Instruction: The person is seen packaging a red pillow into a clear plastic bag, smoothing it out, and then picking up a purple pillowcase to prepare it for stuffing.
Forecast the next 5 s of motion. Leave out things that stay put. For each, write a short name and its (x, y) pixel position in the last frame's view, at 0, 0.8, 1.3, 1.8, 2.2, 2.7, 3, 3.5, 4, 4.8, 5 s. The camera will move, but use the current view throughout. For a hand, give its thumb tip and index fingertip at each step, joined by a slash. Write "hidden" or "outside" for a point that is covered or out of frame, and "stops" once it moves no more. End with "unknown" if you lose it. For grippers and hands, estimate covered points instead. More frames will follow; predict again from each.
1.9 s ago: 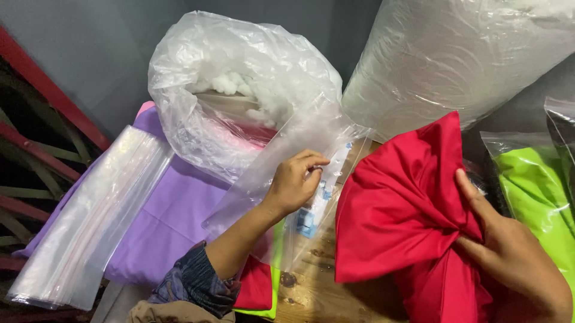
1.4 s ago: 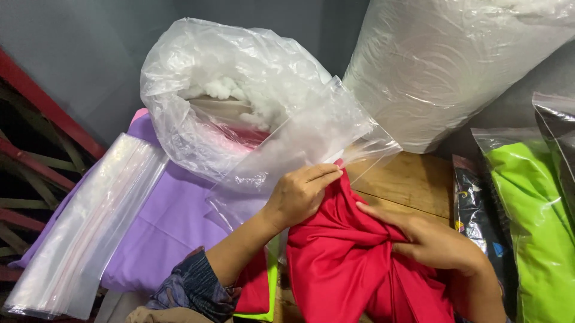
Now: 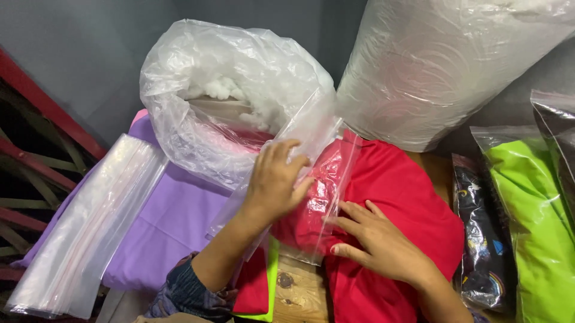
red pillow: (382, 229) (374, 227) (369, 225) (361, 240) (357, 244) (352, 244) (354, 243) (348, 245) (344, 250) (344, 239) (338, 230)
clear zip plastic bag: (292, 175) (266, 180) (257, 177) (254, 174) (255, 177) (282, 188) (282, 186) (274, 187) (276, 191) (260, 193) (262, 187)
left hand: (311, 177)/(307, 163) (148, 138)/(112, 116) (349, 236)/(340, 190) (348, 169)/(349, 147) (345, 165)/(344, 163) (384, 199)/(388, 200) (370, 200)/(380, 184) (336, 273)/(338, 234) (313, 289)/(304, 282) (359, 214)/(353, 196) (362, 196)/(355, 171)
right hand: (332, 250)/(324, 223) (334, 222)/(340, 225) (393, 170)/(405, 158) (383, 202)/(378, 197) (367, 220)/(360, 197) (389, 203)/(386, 210) (397, 223)/(398, 191) (334, 300)/(333, 256) (327, 293)/(318, 263) (393, 199)/(393, 177) (359, 210)/(363, 195)

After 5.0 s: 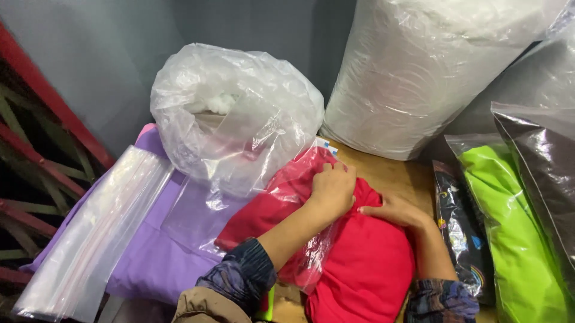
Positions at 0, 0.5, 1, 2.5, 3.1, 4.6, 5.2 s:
red pillow: (332, 231) (329, 227) (326, 210) (292, 203) (292, 203) (293, 197) (299, 203)
clear zip plastic bag: (261, 193) (258, 182) (299, 179) (281, 195) (284, 197) (289, 195) (300, 201)
left hand: (353, 199)/(346, 175) (346, 175)/(345, 169) (396, 202)/(397, 202) (335, 305)/(322, 301) (378, 215)/(371, 193) (384, 195)/(380, 189) (393, 184)/(388, 180)
right hand: (350, 211)/(354, 198) (373, 204)/(355, 195) (375, 214)/(374, 198) (292, 260)/(281, 229) (336, 240)/(333, 206) (368, 213)/(385, 185) (374, 226)/(366, 216)

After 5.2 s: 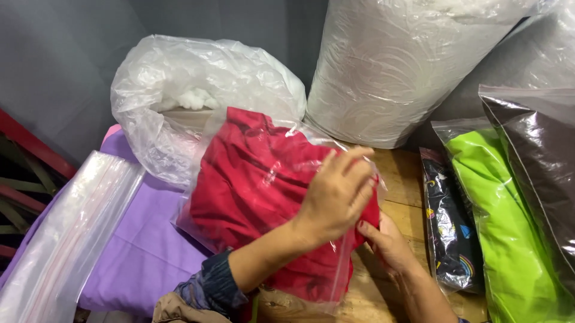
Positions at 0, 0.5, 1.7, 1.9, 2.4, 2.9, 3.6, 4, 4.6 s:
red pillow: (279, 205) (331, 188) (368, 170) (331, 210) (327, 224) (331, 219) (328, 224) (340, 210) (346, 217)
clear zip plastic bag: (277, 205) (331, 188) (365, 161) (331, 205) (326, 226) (325, 223) (317, 223) (329, 218) (351, 226)
left hand: (375, 182)/(370, 176) (414, 231)/(411, 208) (410, 318)/(419, 313) outside/(353, 311) outside outside (324, 322)/outside outside (270, 162)/(249, 145)
right hand: (359, 224)/(352, 211) (379, 234)/(375, 225) outside/(403, 311) (386, 299)/(398, 293) (339, 307)/(337, 285) (322, 273)/(312, 251) (290, 232)/(281, 203) (284, 209)/(293, 177) (341, 214)/(352, 171)

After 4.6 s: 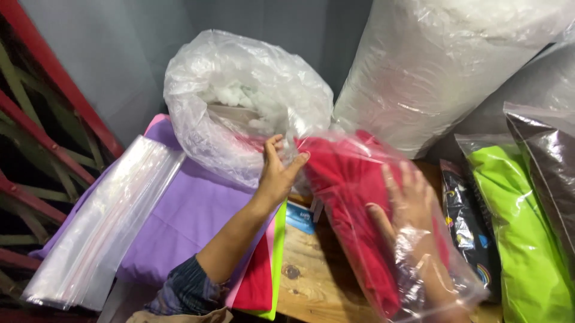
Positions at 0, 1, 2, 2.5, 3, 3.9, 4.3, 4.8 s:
red pillow: (373, 211) (351, 194) (344, 210) (337, 210) (331, 216) (336, 206) (337, 216) (333, 220)
clear zip plastic bag: (377, 220) (355, 208) (346, 221) (339, 219) (337, 222) (336, 217) (337, 222) (333, 223)
left hand: (306, 155)/(285, 139) (308, 169)/(321, 179) (291, 154)/(296, 163) (363, 272)/(352, 221) outside (299, 249)/(287, 240) (340, 292)/(333, 265) (338, 319)/(327, 266)
right hand: (366, 209)/(380, 170) (306, 197)/(309, 168) (323, 294)/(316, 278) (362, 279)/(377, 250) (359, 276)/(367, 242) (375, 306)/(371, 267) (361, 300)/(369, 264) outside/(365, 278)

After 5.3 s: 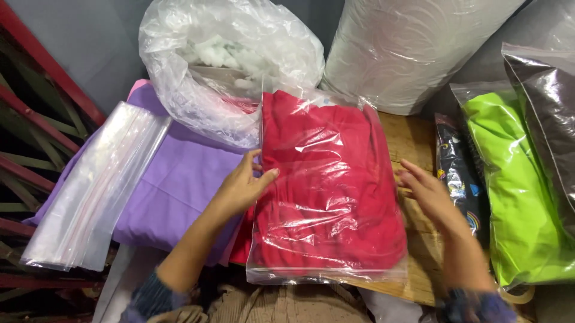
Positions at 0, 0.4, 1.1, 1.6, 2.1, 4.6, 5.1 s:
red pillow: (328, 184) (357, 149) (337, 175) (337, 175) (337, 175) (411, 114) (340, 176)
clear zip plastic bag: (328, 187) (357, 148) (337, 174) (337, 175) (337, 175) (411, 116) (340, 181)
left hand: (279, 173)/(266, 155) (290, 162)/(275, 119) (345, 189)/(340, 149) (343, 193)/(337, 153) (343, 192)/(337, 152) (317, 19)/(322, 34) (273, 269)/(294, 230)
right hand: (399, 176)/(396, 163) (410, 153)/(426, 124) (350, 173)/(358, 147) (346, 179)/(355, 152) (347, 178)/(355, 153) unknown

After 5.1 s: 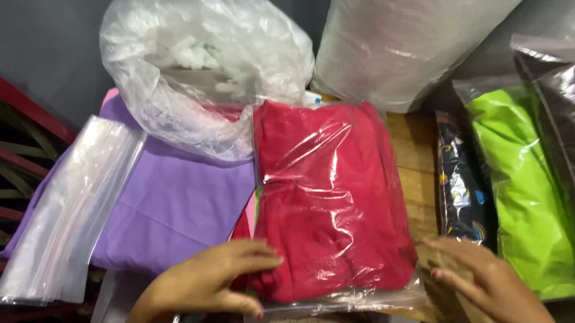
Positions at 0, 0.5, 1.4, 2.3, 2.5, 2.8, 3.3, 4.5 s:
red pillow: (332, 199) (330, 206) (337, 195) (331, 206) (328, 202) (326, 191) (325, 186) (327, 190)
clear zip plastic bag: (332, 205) (331, 210) (337, 197) (331, 207) (328, 208) (326, 198) stops
left hand: (260, 311)/(283, 261) (291, 122)/(282, 102) (263, 102)/(265, 106) (308, 134)/(302, 110) (348, 200)/(344, 160) (335, 185)/(328, 147) (328, 226)/(328, 184) (329, 295)/(333, 254)
right hand: (438, 276)/(425, 241) (391, 133)/(391, 129) (419, 108)/(406, 113) (442, 127)/(453, 102) (370, 185)/(368, 154) (349, 180)/(352, 152) (338, 214)/(344, 181) (356, 284)/(351, 244)

